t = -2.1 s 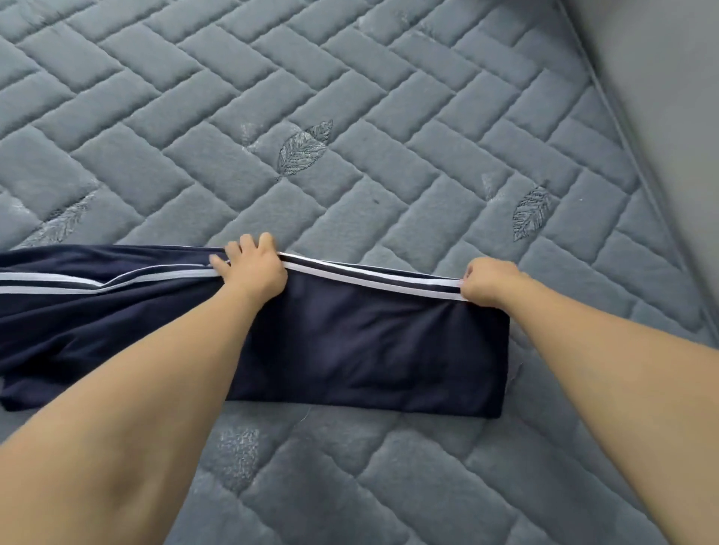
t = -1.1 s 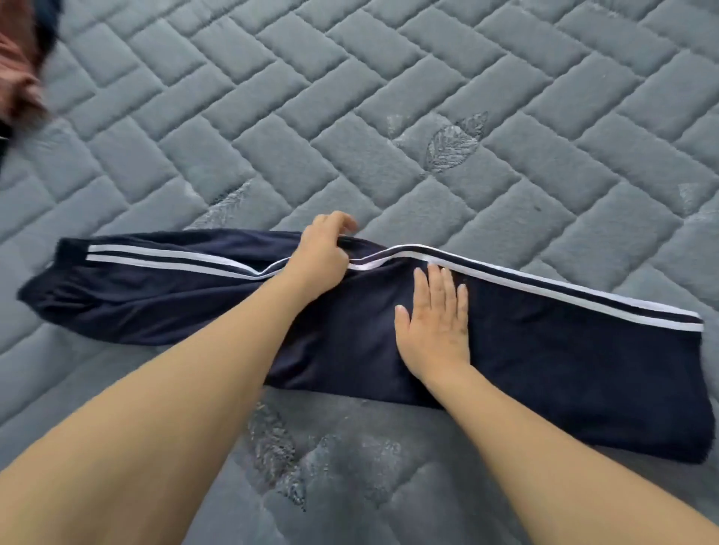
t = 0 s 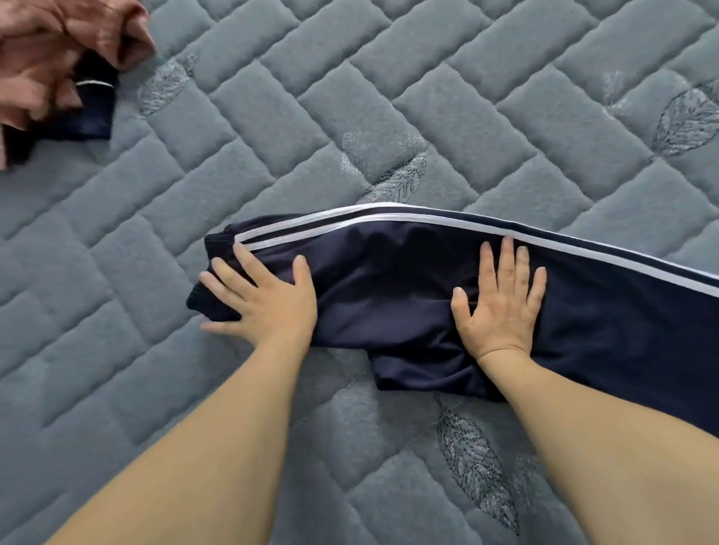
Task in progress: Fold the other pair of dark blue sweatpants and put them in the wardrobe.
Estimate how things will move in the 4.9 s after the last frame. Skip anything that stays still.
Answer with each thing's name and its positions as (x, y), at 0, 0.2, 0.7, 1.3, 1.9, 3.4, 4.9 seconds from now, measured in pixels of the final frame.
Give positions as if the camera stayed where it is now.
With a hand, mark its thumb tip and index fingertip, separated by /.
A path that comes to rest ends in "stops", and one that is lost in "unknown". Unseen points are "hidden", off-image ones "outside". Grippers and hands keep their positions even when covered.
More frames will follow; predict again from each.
dark blue sweatpants with white stripes: (556, 315) (559, 318) (560, 320) (543, 349) (539, 363) (487, 304) outside
left hand: (298, 257)/(241, 245) (317, 239)/(293, 214) (272, 308)/(239, 310) (261, 263)/(258, 263) (249, 272)/(246, 266) (259, 249)/(245, 251) outside/(712, 325)
right hand: (460, 288)/(491, 247) (458, 289)/(490, 247) (456, 287)/(487, 244) (391, 398)/(386, 396) (380, 429)/(379, 431) (381, 277)/(388, 227) outside

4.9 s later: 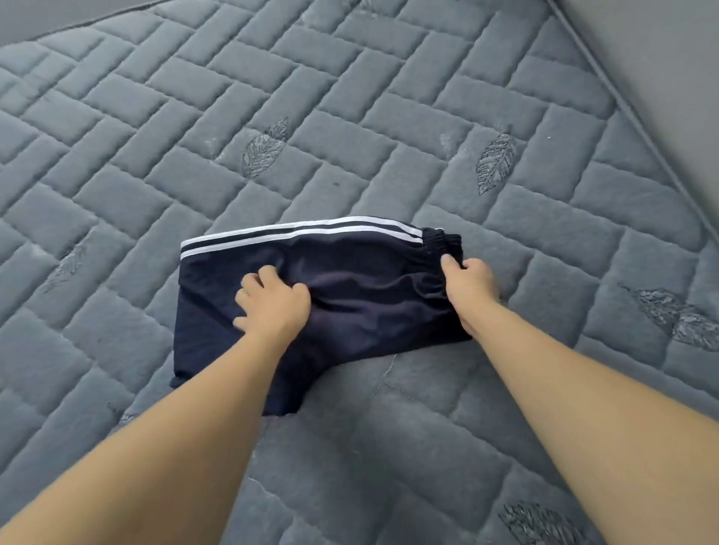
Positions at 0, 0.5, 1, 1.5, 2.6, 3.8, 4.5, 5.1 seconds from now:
dark blue sweatpants with white stripes: (331, 298) (311, 298) (355, 296) (376, 301) outside hidden hidden hidden
left hand: (291, 288)/(273, 276) (213, 308)/(175, 312) (283, 259)/(296, 253) (322, 284)/(298, 280) (625, 415)/(602, 50) unknown
right hand: (446, 254)/(448, 276) (297, 319)/(308, 276) (450, 251)/(449, 246) (407, 303)/(469, 288) unknown

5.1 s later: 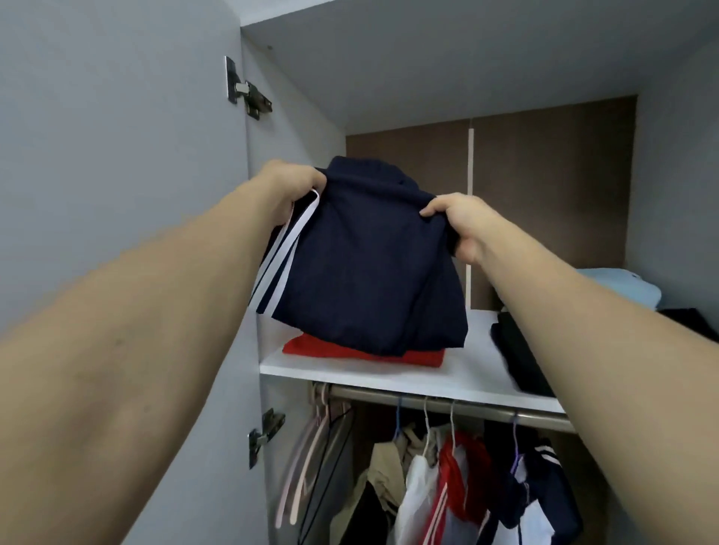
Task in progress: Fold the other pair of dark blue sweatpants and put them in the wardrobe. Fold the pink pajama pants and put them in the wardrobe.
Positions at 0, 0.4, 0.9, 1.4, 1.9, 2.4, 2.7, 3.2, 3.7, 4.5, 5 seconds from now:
dark blue sweatpants with white stripes: (365, 264) (368, 319) (366, 345) (367, 344) (380, 337) (380, 337) (380, 337) hidden hidden hidden hidden
left hand: (320, 199)/(315, 189) (328, 267)/(323, 266) (366, 308)/(362, 296) (367, 306)/(361, 294) (395, 280)/(385, 253) (562, 305)/(562, 242) outside unknown
right hand: (420, 219)/(417, 210) (407, 284)/(411, 283) (413, 313)/(410, 311) (413, 310)/(413, 312) (453, 284)/(457, 267) (693, 346)/outside unknown

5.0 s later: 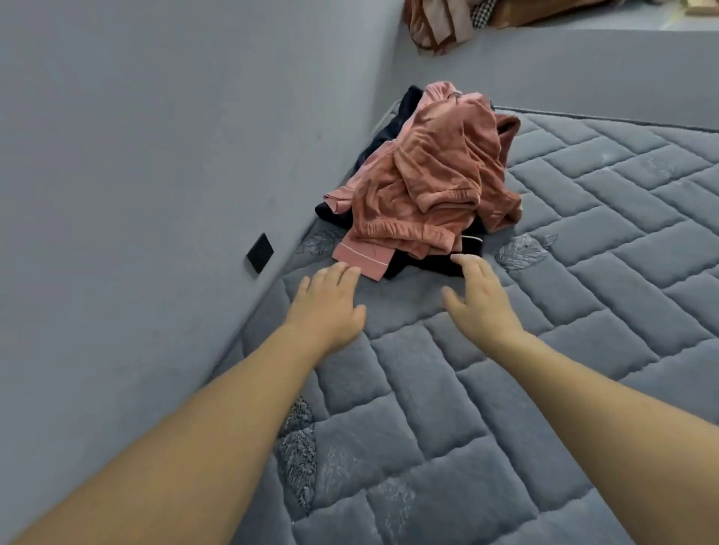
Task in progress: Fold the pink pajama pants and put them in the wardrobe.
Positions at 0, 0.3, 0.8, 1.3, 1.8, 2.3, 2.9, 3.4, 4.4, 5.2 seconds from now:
salmon pink fleece pajama pants: (438, 180) (438, 180) (434, 200) (434, 211) (434, 211) (433, 213) (434, 219) (488, 398) hidden hidden
left hand: (361, 302)/(356, 263) (393, 248)/(399, 213) (398, 289)/(397, 271) (398, 294)/(400, 273) (399, 297)/(403, 284) (403, 298)/(404, 284) (405, 303)/(404, 297) outside unknown
right hand: (446, 289)/(453, 257) (439, 284)/(461, 257) (442, 283)/(467, 258) (428, 291)/(458, 255) (433, 289)/(454, 261) (449, 280)/(449, 270) (456, 288)/(456, 283) outside unknown

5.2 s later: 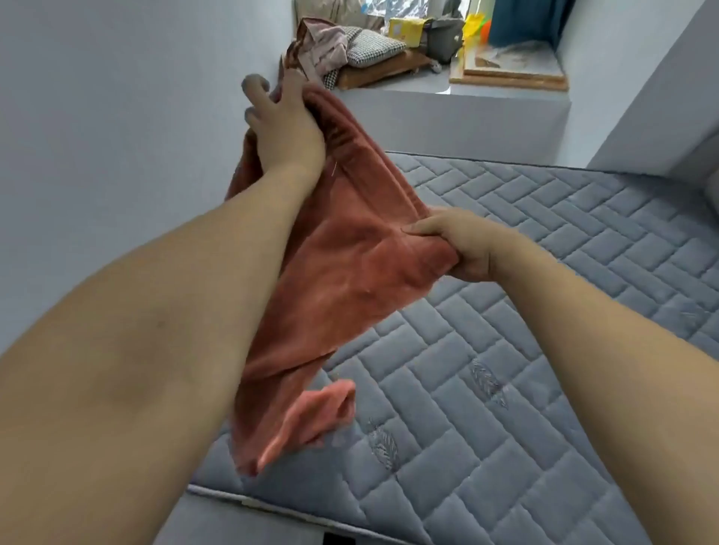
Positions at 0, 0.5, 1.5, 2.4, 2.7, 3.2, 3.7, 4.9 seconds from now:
salmon pink fleece pajama pants: (331, 281) (634, 408) (540, 384) (543, 389) (542, 391) (524, 394) stops
left hand: (285, 119)/(301, 88) (677, 327)/(691, 318) (391, 335)/(360, 342) (465, 403)/(459, 385) (406, 444)/(396, 432) (348, 404)/(341, 397) (371, 396)/(370, 394) (561, 496)/(558, 492)
right hand: (398, 236)/(381, 222) outside/(706, 429) (467, 380)/(465, 358) (505, 439)/(503, 420) (466, 438)/(463, 409) (451, 419)/(443, 405) (457, 397)/(458, 385) (668, 501)/(670, 513)

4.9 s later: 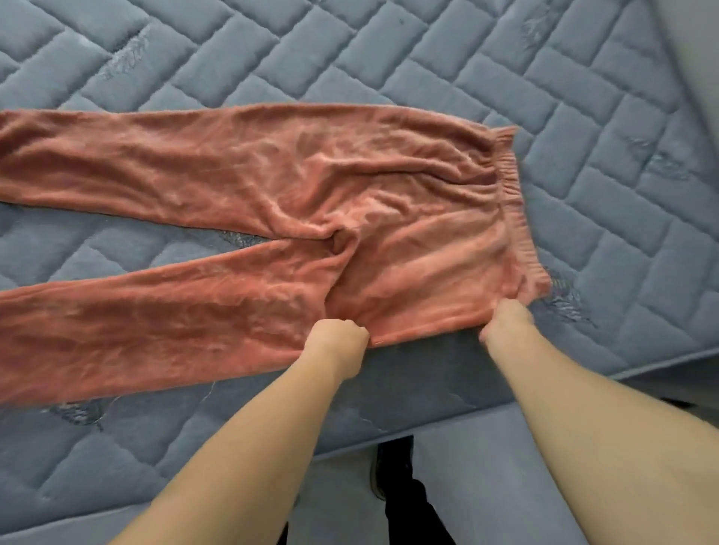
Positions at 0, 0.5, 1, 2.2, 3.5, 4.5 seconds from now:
salmon pink fleece pajama pants: (286, 225) (327, 206) (316, 203) (307, 171) (204, 129) (241, 109)
left hand: (349, 348)/(354, 340) (363, 260)/(347, 227) (340, 288)/(337, 283) (342, 140)/(318, 112) outside (100, 2)/(108, 9)
right hand: (484, 297)/(490, 307) (520, 272)/(509, 286) (529, 214)/(519, 213) (433, 141)/(467, 125) (105, 117)/(111, 91) (319, 163)/(335, 150)

